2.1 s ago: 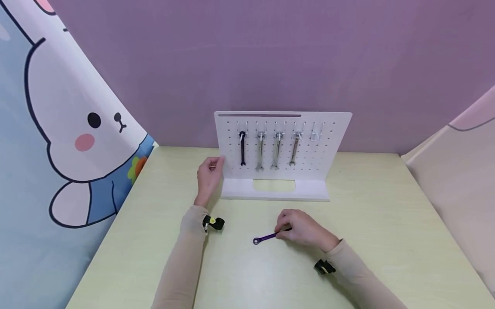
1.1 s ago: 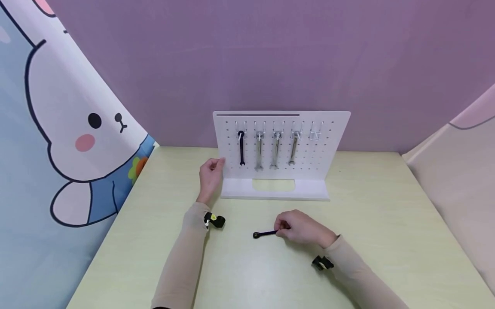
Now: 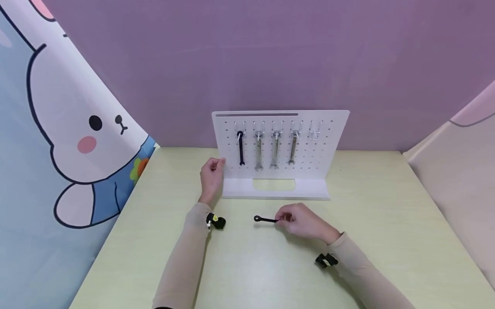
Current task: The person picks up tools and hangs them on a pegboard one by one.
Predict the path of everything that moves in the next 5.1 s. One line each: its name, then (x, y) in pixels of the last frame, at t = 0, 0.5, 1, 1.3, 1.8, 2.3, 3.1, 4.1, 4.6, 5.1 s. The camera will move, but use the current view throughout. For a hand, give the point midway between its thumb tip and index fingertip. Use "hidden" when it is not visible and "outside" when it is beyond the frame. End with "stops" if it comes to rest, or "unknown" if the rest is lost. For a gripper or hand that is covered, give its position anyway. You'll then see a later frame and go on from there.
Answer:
black combination wrench: (275, 221) (276, 215) (280, 210) (282, 206) (286, 201) (289, 196) (298, 185) (309, 177) (312, 172) (315, 166)
right hand: (276, 225) (276, 219) (279, 214) (281, 210) (285, 204) (288, 200) (297, 188) (306, 179) (310, 174) (313, 167)

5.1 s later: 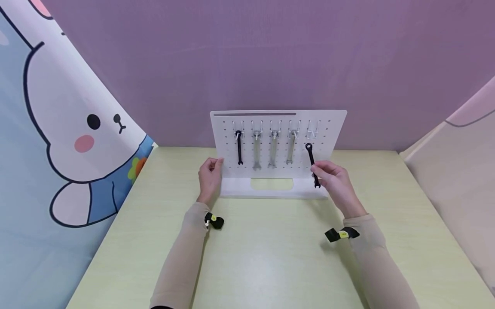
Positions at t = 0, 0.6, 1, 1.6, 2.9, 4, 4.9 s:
black combination wrench: (313, 166) (319, 160) (318, 158) (318, 158) (315, 155) (314, 152) (309, 149)
right hand: (311, 166) (316, 160) (315, 159) (315, 159) (313, 155) (310, 152) (307, 150)

